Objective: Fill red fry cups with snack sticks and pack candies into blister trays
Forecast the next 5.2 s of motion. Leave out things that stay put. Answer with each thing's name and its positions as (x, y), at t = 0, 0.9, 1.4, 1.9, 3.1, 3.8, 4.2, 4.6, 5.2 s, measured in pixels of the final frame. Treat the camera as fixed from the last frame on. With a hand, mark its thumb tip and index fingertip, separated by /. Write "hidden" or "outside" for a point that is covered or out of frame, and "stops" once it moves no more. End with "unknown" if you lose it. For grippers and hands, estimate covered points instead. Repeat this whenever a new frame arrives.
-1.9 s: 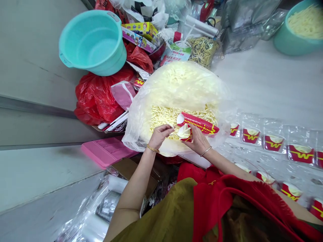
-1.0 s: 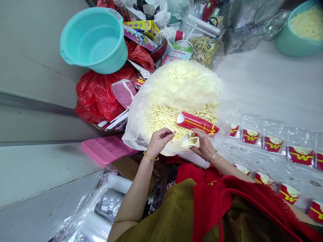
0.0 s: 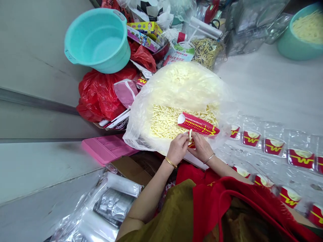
red fry cup: (191, 141) (189, 137) (187, 137) (191, 134) (208, 141) outside outside outside outside
pale yellow snack stick: hidden hidden (175, 126) (175, 119) hidden hidden hidden hidden hidden
left hand: (187, 141)/(189, 141) (171, 126)/(172, 122) (174, 125)/(171, 124) (176, 122)/(178, 118) (208, 151)/(212, 150) outside outside outside outside
right hand: (187, 146)/(188, 132) (187, 144)/(192, 129) (185, 144)/(190, 128) (188, 142)/(194, 127) (203, 146)/(203, 135) outside outside outside outside

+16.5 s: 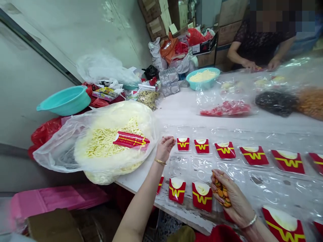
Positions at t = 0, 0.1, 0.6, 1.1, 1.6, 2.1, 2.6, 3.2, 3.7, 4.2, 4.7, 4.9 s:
handful of orange candies: (221, 192) (223, 191) (219, 183) (214, 175) (213, 175) (213, 178) (214, 176) (216, 175) (224, 176) (231, 173) (242, 178) (250, 182)
small orange candy: (174, 140) (167, 134) (166, 133) stops
small orange candy: hidden hidden hidden hidden (201, 155) hidden hidden (178, 134) stops
left hand: (172, 139)/(171, 138) (167, 134)/(167, 132) (162, 133)/(165, 133) (165, 136)/(168, 134) (199, 152)/(198, 153) (178, 133)/(179, 134) (177, 135)/(178, 137) (214, 163)/(216, 162) (194, 133)/(196, 135) (207, 144)/(210, 142) (218, 138)/(218, 139) (214, 135)/(216, 136)
right hand: (216, 174)/(214, 173) (219, 173)/(215, 172) (214, 168)/(212, 167) (211, 162)/(210, 164) (212, 159)/(208, 159) (210, 160)/(205, 166) (210, 160)/(206, 163) (216, 157)/(209, 163) (221, 160)/(216, 165) (229, 159)/(221, 153) (239, 160)/(236, 166) (246, 167)/(242, 169)

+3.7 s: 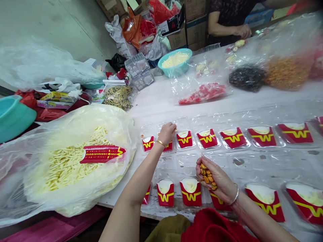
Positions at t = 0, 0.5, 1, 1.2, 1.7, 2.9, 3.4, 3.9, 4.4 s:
handful of orange candies: (207, 176) (214, 171) (225, 174) (233, 177) (248, 171) (250, 145) (276, 153) (311, 160) outside
small orange candy: hidden hidden hidden hidden hidden hidden (266, 130) (282, 123) (300, 114)
left hand: (174, 130)/(177, 131) (188, 141)/(191, 137) (198, 132)/(198, 132) (194, 128)/(196, 128) (218, 141)/(218, 139) (225, 126)/(225, 126) (259, 130)/(254, 129) (253, 119)/(250, 122) outside/(316, 144)
right hand: (202, 158)/(199, 164) (211, 156)/(202, 149) (220, 155)/(218, 161) (227, 160)/(224, 163) (243, 156)/(240, 154) (246, 130)/(245, 131) (275, 136)/(269, 140) (312, 143)/(304, 148) outside

